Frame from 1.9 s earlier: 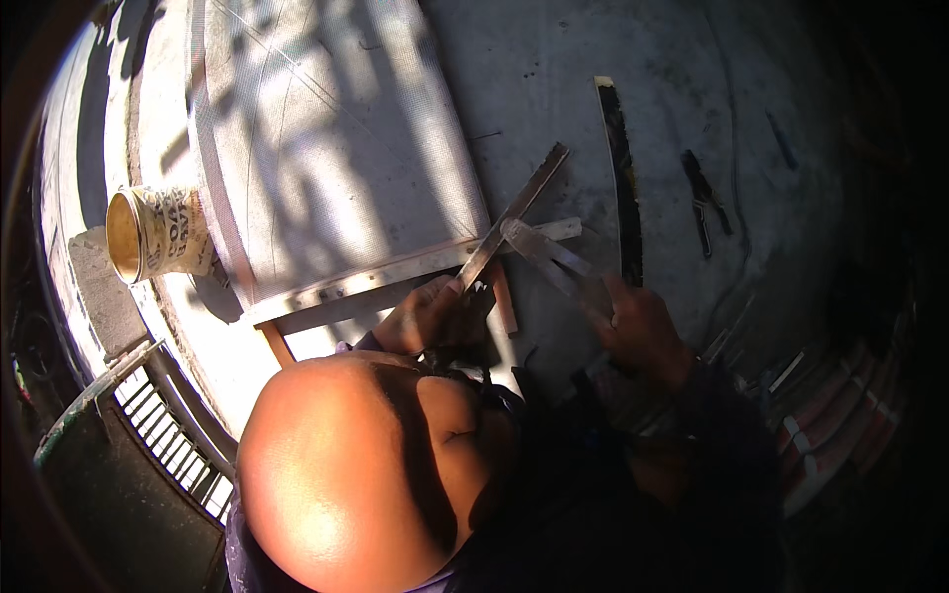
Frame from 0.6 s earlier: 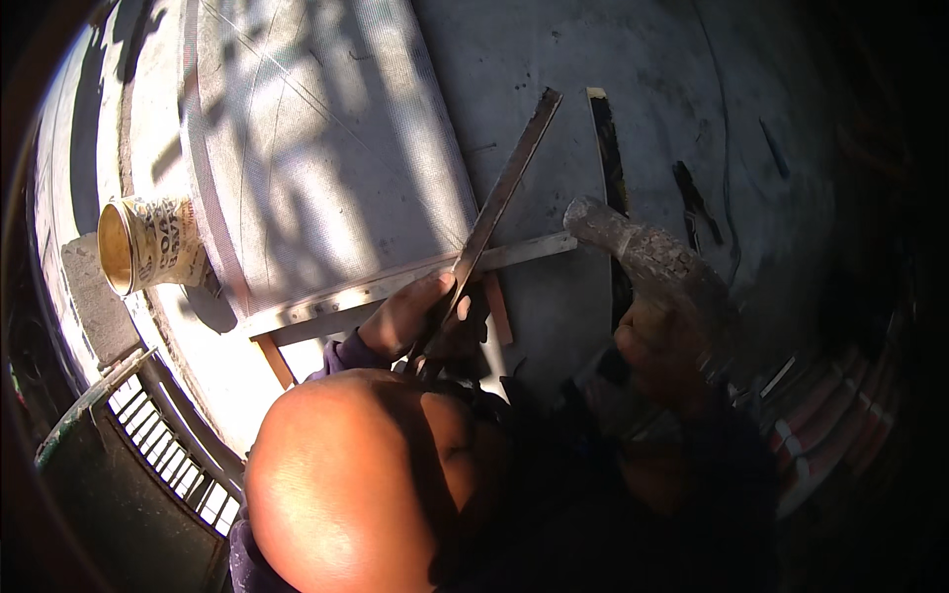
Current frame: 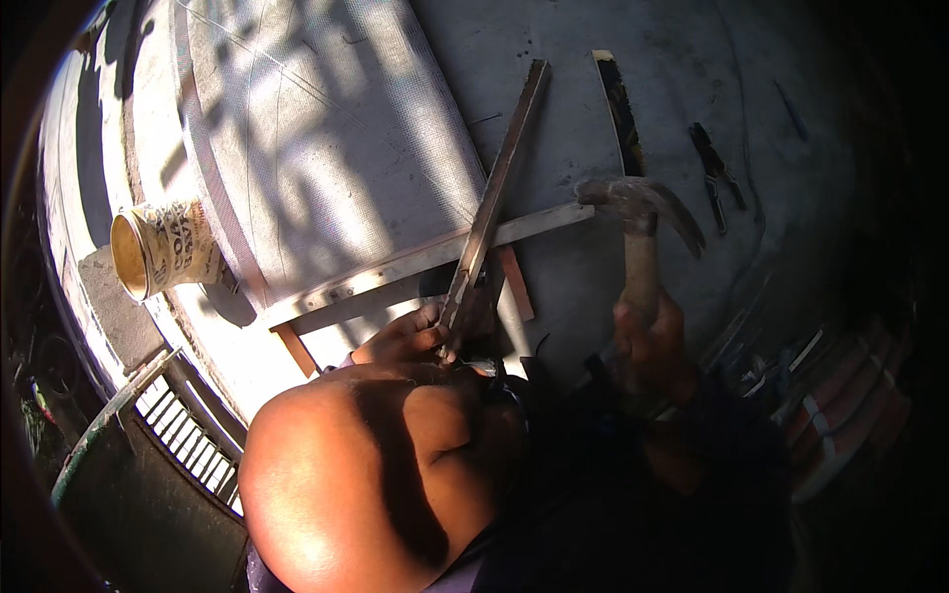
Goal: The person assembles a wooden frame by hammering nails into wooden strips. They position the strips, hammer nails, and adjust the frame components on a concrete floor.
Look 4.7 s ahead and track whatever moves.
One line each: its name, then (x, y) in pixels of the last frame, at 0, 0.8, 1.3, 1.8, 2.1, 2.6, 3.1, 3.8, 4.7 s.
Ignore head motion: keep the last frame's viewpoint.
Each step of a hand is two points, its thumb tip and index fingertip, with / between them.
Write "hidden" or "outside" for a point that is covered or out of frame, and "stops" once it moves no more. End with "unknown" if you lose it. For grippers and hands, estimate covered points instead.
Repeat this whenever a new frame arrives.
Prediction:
claw hammer: (639, 230) (580, 251) (584, 232) (621, 243) (696, 255) (651, 257) (585, 338) hidden hidden
thin wooden strip with nails: (491, 205) (527, 176) (528, 167) (527, 171) (531, 157) (458, 102) (458, 117) (480, 84) (441, 95)
left hand: (490, 388)/(478, 380) (489, 276)/(504, 267) (499, 261)/(505, 274) (495, 264)/(501, 258) (490, 243)/(491, 226) (477, 182)/(455, 163) (473, 184)/(449, 165) (498, 194)/(476, 160) (479, 195)/(469, 174)
right hand: (619, 310)/(619, 301) (594, 312)/(611, 286) (594, 294)/(605, 267) (603, 311)/(610, 287) (663, 327)/(674, 309) (650, 306)/(659, 275) (609, 353)/(615, 332) (475, 130)/(498, 111) (464, 160)/(481, 143)

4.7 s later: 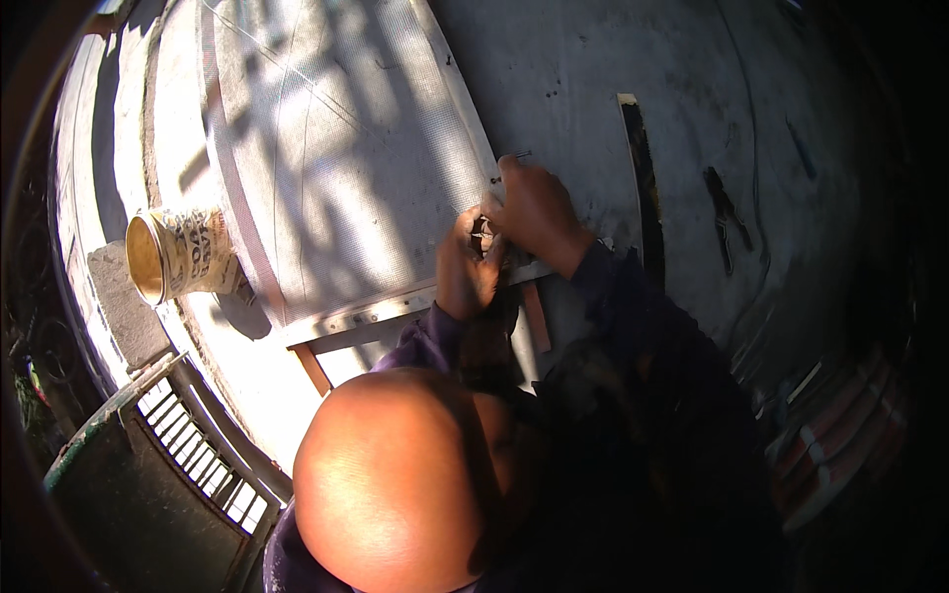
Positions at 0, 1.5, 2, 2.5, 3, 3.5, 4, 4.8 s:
thin wooden strip with nails: (472, 130) (492, 132) (463, 124) (478, 142) (469, 139) (476, 142) (473, 136) (466, 120)
left hand: (503, 233)/(494, 211) (476, 209)/(479, 157) (466, 142)/(483, 143) (473, 142)/(469, 139) (461, 135)/(455, 125) (460, 120)/(449, 110) (466, 133)/(459, 122) (471, 96)/(435, 84)
right hand: (490, 196)/(508, 180) (564, 79)/(542, 54) (498, 281)/(524, 228) (500, 261)/(519, 240) (498, 252)/(512, 236) (493, 235)/(515, 214) (498, 248)/(521, 231) (496, 248)/(519, 234)

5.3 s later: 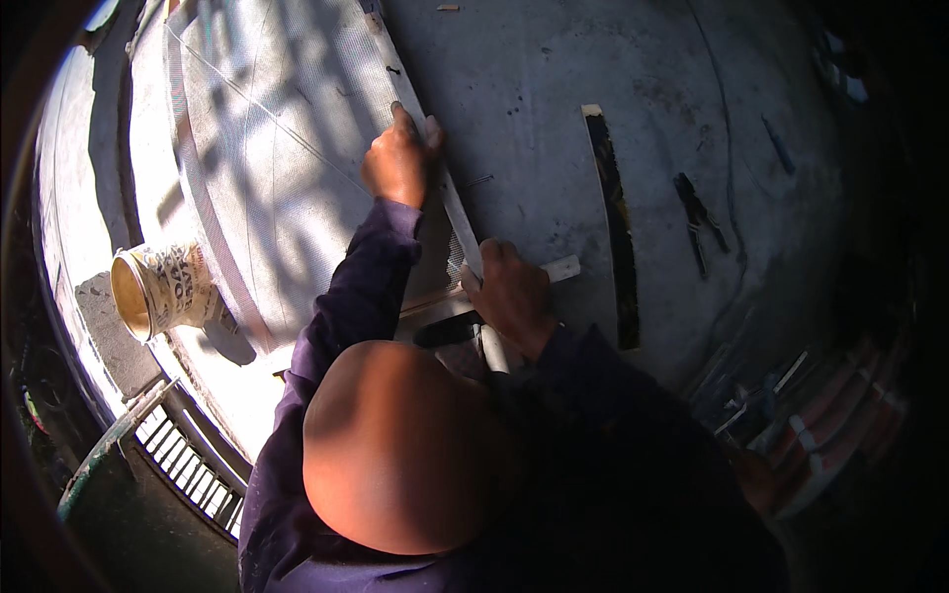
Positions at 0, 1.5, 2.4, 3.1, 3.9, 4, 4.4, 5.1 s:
claw hammer: hidden (432, 18) outside (453, 10) (548, 146) (524, 75) (467, 74) (571, 252)
thin wooden strip with nails: (433, 151) (448, 126) (443, 127) (435, 128) (407, 134) (416, 135) (431, 126) (443, 140)
left hand: (433, 125)/(395, 111) (449, 122)/(404, 108) (445, 122)/(402, 108) (440, 123)/(399, 108) (426, 140)/(399, 152) (437, 141)/(404, 158) (443, 141)/(414, 168) (434, 171)/(457, 156)
right hand: (463, 272)/(488, 257) (453, 88)/(467, 53) (469, 62)/(483, 40) (464, 90)/(481, 82) (563, 224)/(571, 193) (531, 171)/(546, 120) (494, 126)/(521, 125) (566, 320)/(572, 314)

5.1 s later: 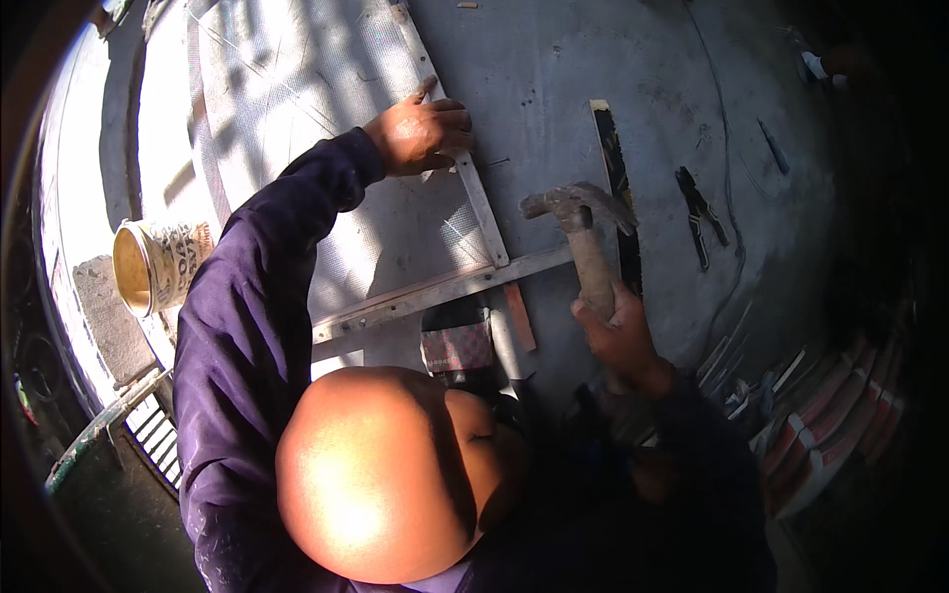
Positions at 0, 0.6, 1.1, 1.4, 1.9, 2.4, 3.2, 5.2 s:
claw hammer: (581, 234) (527, 172) (521, 198) (665, 233) (686, 276) (510, 191) (600, 363) (603, 114)
thin wooden strip with nails: (454, 133) (460, 135) (459, 123) (463, 133) (460, 134) (456, 130) (421, 88) (421, 88)
left hand: (448, 156)/(471, 143) (445, 145)/(473, 136) (448, 155)/(474, 146) (448, 155)/(473, 146) (453, 149)/(498, 133) (445, 153)/(501, 114) (132, 276)/(113, 273) (525, 74)/(518, 68)
right hand: (578, 299)/(583, 294) (547, 228)/(559, 205) (560, 229)/(571, 211) (580, 254)/(602, 218) (574, 233)/(572, 224) (548, 239)/(563, 216) (612, 394)/(619, 388) (601, 172)/(617, 165)

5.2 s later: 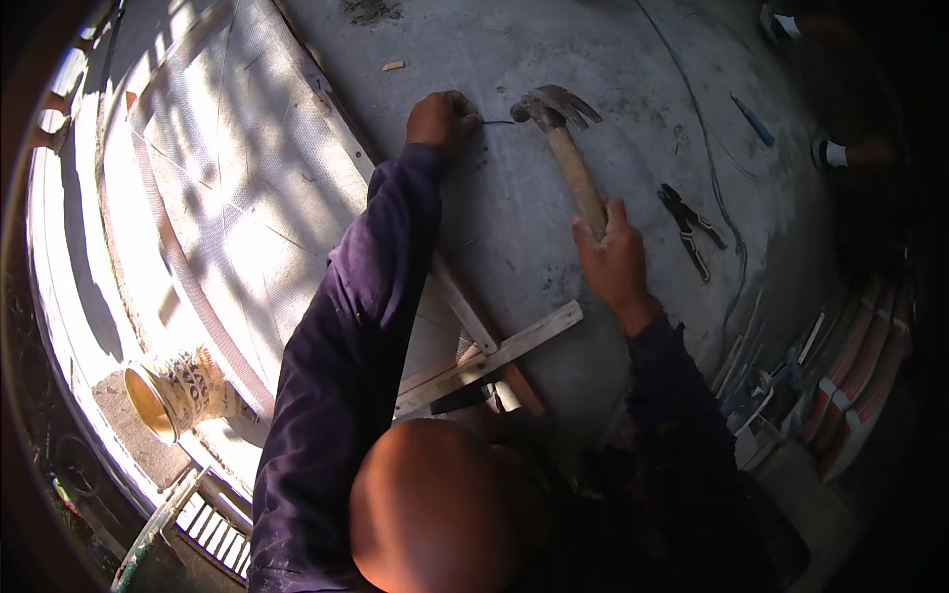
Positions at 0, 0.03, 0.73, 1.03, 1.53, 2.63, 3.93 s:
claw hammer: (566, 151) (564, 150) (543, 136) (545, 139) (659, 273) (622, 386) (536, 357)
metal nail: (497, 122) (498, 122) (497, 117) (498, 116) (504, 112) (461, 383) (463, 340)
left hand: (476, 118)/(468, 113) (476, 119)/(468, 114) (477, 114)/(466, 110) (478, 113)/(466, 108) (486, 117)/(483, 110) (432, 518)/(403, 506) (479, 330)/(474, 315)
right hand: (576, 218)/(592, 204) (574, 219)/(591, 204) (558, 205)/(574, 185) (560, 205)/(575, 189) (655, 354)/(656, 345) (626, 433)/(636, 416) (572, 402)/(585, 376)

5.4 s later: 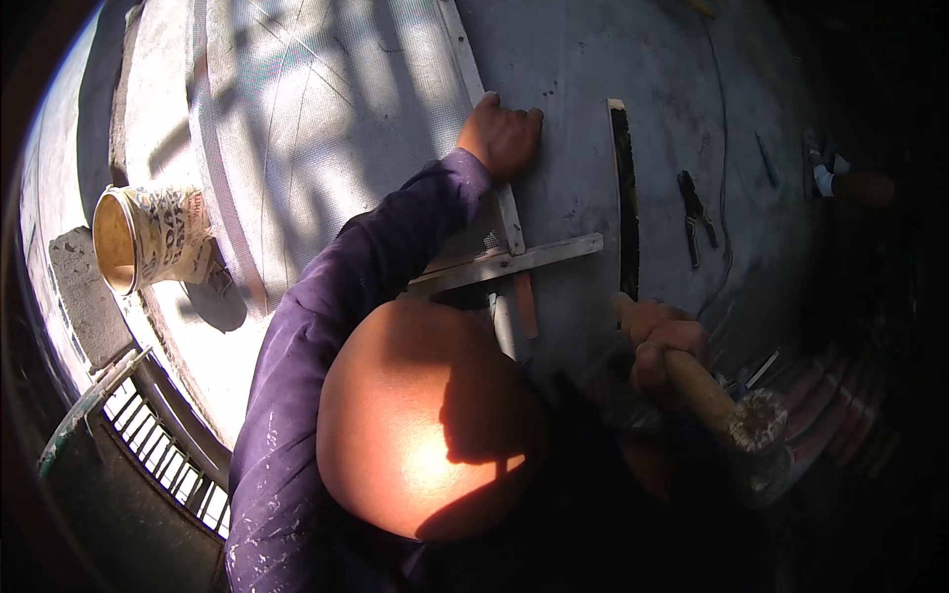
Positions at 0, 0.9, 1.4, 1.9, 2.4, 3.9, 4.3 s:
claw hammer: (724, 412) (690, 442) (658, 401) (553, 272) (569, 262) hidden hidden
left hand: (526, 131)/(524, 125) (526, 130)/(528, 121) (526, 132)/(524, 128) (527, 129)/(527, 124) (531, 140)/(529, 125) (447, 40)/(414, 52) (294, 179)/(294, 180)
right hand: (622, 338)/(630, 329) (615, 359)/(632, 350) (597, 323)/(617, 318) (589, 305)/(599, 288) (589, 313)/(597, 301) (504, 322)/(510, 277) (523, 324)/(532, 309)

